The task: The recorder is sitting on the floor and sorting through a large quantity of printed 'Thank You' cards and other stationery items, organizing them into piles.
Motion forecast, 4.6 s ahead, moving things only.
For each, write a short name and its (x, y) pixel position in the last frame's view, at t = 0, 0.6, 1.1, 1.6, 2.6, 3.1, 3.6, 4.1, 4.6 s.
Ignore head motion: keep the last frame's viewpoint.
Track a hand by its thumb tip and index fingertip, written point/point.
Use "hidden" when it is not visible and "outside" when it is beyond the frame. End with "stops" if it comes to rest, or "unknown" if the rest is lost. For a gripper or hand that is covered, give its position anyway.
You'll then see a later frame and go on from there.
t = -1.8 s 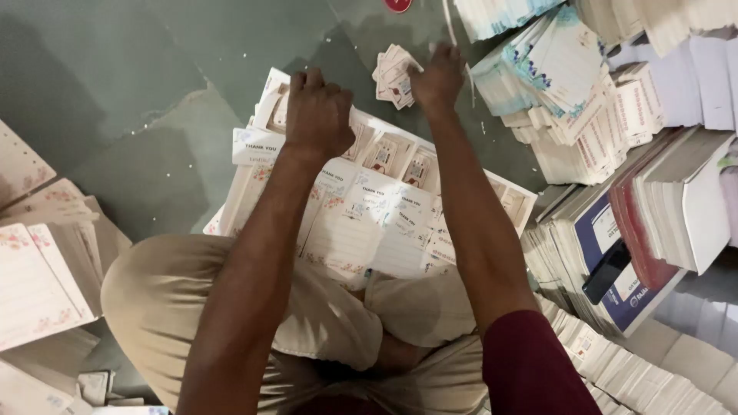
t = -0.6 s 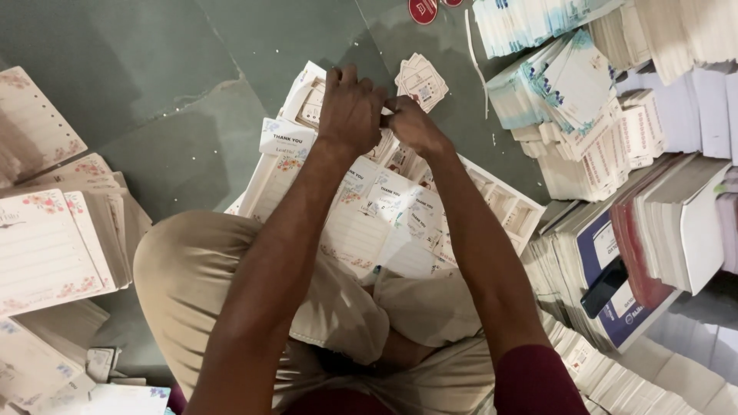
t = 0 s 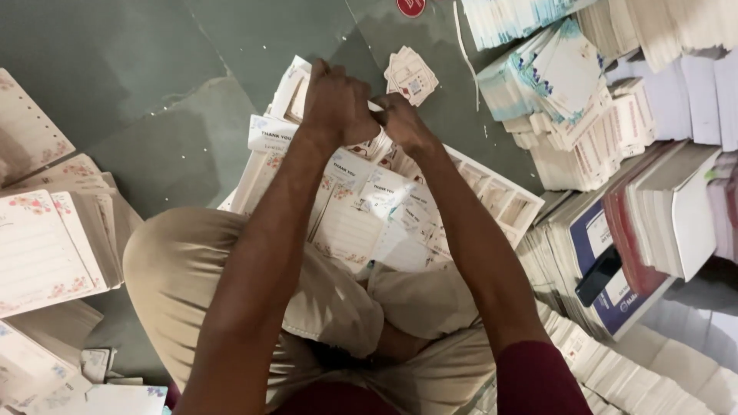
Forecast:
bunch of small printed cards: hidden hidden hidden (371, 142) (400, 133) (431, 67) (421, 67) stops
left hand: (375, 116)/(357, 107) (356, 103)/(360, 97) (363, 119)/(355, 110) (367, 111)/(357, 112) (387, 107)/(351, 111) (350, 117)/(352, 109) (351, 123)/(353, 121) stops
right hand: (373, 117)/(371, 118) (387, 163)/(411, 143) (379, 149)/(388, 140) (384, 127)/(379, 127) (412, 145)/(416, 146) (438, 68)/(441, 65) (382, 113)/(379, 107) (359, 97)/(378, 99) (359, 101)/(367, 93)

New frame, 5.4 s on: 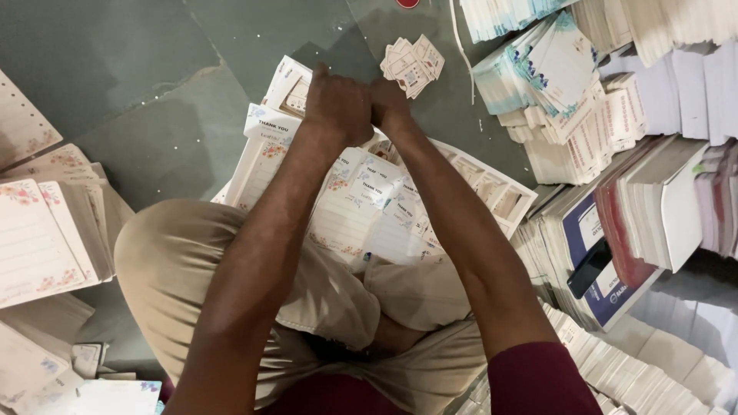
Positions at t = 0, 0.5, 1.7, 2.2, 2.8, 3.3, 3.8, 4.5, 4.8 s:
bunch of small printed cards: hidden hidden hidden hidden hidden hidden (367, 77) (439, 56) (430, 64)
left hand: (356, 117)/(352, 117) (355, 117)/(352, 116) (360, 108)/(355, 103) (385, 120)/(355, 110) (391, 95)/(364, 70) (367, 127)/(367, 125) (362, 82)/(349, 72) (394, 130)/(353, 107) (351, 110)/(354, 108)
right hand: (369, 107)/(371, 104) (371, 95)/(373, 95) (364, 116)/(383, 114) (375, 117)/(371, 106) (379, 117)/(376, 106) (378, 108)/(366, 94) (409, 97)/(391, 104) (442, 68)/(428, 67) (429, 60)/(437, 60)

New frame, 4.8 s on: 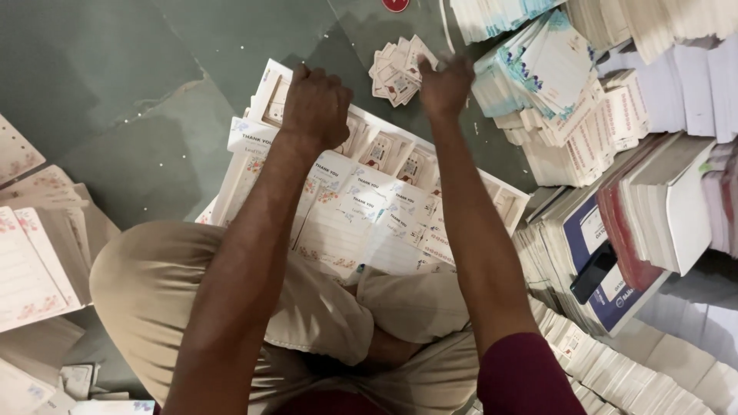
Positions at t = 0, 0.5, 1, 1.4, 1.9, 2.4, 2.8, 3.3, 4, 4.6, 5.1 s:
bunch of small printed cards: hidden hidden hidden hidden hidden (446, 69) (417, 43) (407, 71) stops
left hand: (335, 111)/(339, 109) (333, 115)/(343, 112) (350, 123)/(337, 96) (351, 111)/(336, 111) (354, 101)/(337, 106) (360, 112)/(339, 109) (341, 113)/(338, 108) (345, 105)/(338, 106) (343, 112)/(349, 85) (353, 110)/(342, 109) (358, 105)/(344, 105)
right hand: (416, 56)/(425, 56) (358, 73)/(358, 112) (349, 85)/(339, 107) (377, 114)/(380, 112) (343, 161)/(346, 144) (452, 69)/(460, 43) (411, 66)/(434, 41) (360, 88)/(362, 105) (369, 68)/(366, 63) (368, 132)/(380, 123) (345, 156)/(354, 126)

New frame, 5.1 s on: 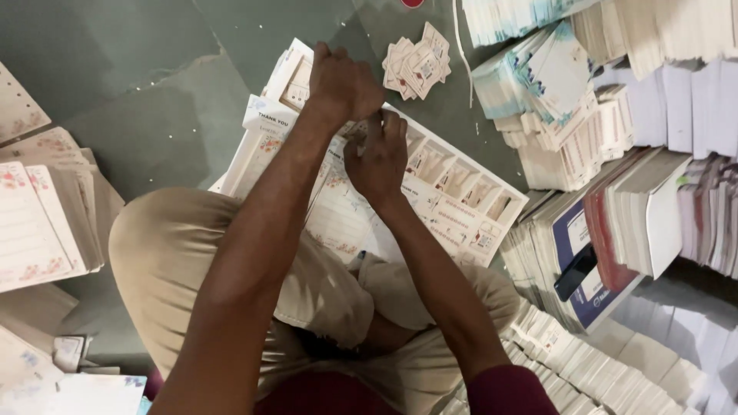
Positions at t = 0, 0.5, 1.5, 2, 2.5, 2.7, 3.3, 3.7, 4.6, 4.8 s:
bunch of small printed cards: hidden hidden (455, 100) (424, 63) (424, 63) (424, 63) (424, 63) hidden hidden hidden
small card with QR code: hidden hidden hidden hidden hidden (405, 150) (450, 77) (429, 60) stops
left hand: (372, 91)/(356, 91) (370, 97)/(356, 91) (372, 93)/(349, 84) (351, 94)/(350, 88) (349, 94)/(345, 92) (349, 96)/(344, 93) (356, 96)/(349, 89) (358, 87)/(352, 84) stops
right hand: (356, 141)/(367, 112) (356, 132)/(364, 125) (469, 96)/(475, 82) (442, 40)/(458, 18) (374, 134)/(381, 124) (396, 144)/(401, 145) (473, 80)/(471, 78) (396, 86)/(397, 77) (374, 54)/(364, 59) (375, 52)/(360, 46)

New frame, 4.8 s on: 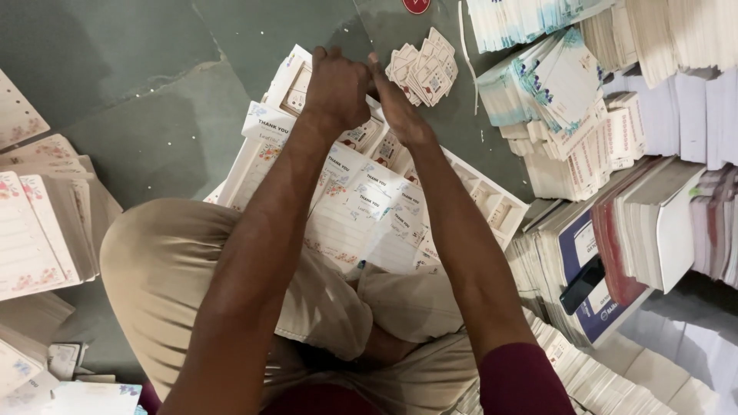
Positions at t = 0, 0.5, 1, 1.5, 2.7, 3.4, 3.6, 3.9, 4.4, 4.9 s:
bunch of small printed cards: hidden hidden hidden hidden (358, 40) (440, 40) (459, 47) (436, 35) stops
left hand: (354, 98)/(363, 97) (373, 117)/(351, 92) (376, 121)/(358, 104) (366, 98)/(366, 60) (357, 50)/(345, 22) (396, 96)/(343, 100) (352, 100)/(344, 92) (349, 99)/(347, 102) (350, 102)/(352, 109) (350, 109)/(351, 103)
right hand: (378, 65)/(363, 57) (389, 56)/(360, 86) (390, 63)/(367, 70) (367, 69)/(349, 73) (400, 50)/(357, 64) (438, 62)/(409, 51) (469, 58)/(465, 51) (440, 63)/(456, 68) (397, 105)/(391, 124) (382, 79)/(378, 119)

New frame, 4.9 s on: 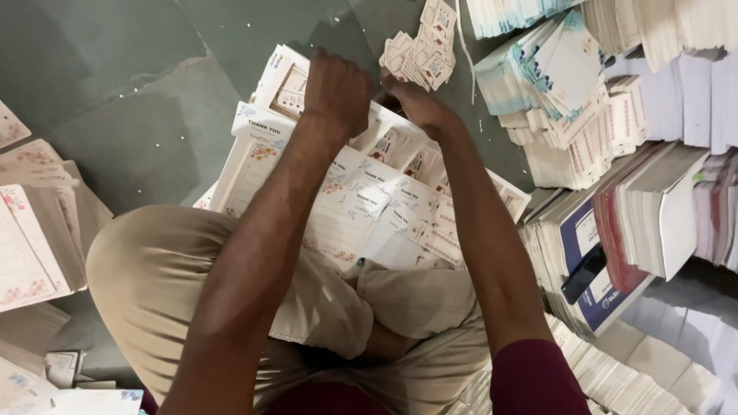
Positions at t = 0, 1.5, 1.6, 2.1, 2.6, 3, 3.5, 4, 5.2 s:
bunch of small printed cards: hidden (372, 25) (368, 19) (372, 20) (398, 75) (435, 55) (472, 77) stops
left hand: (353, 102)/(355, 95) (342, 37)/(349, 15) (345, 37)/(344, 8) (355, 35)/(344, 20) (381, 79)/(368, 36) (343, 21)/outside (343, 39)/(326, 14) (354, 286)/(339, 274) (341, 162)/(318, 118)
right hand: (386, 69)/(383, 111) (375, 56)/(346, 87) (366, 62)/(352, 94) (358, 77)/(371, 66) (416, 58)/(409, 57) (457, 45)/(466, 42) (365, 239)/(373, 228) (376, 254)/(382, 250) (368, 242)/(387, 240)

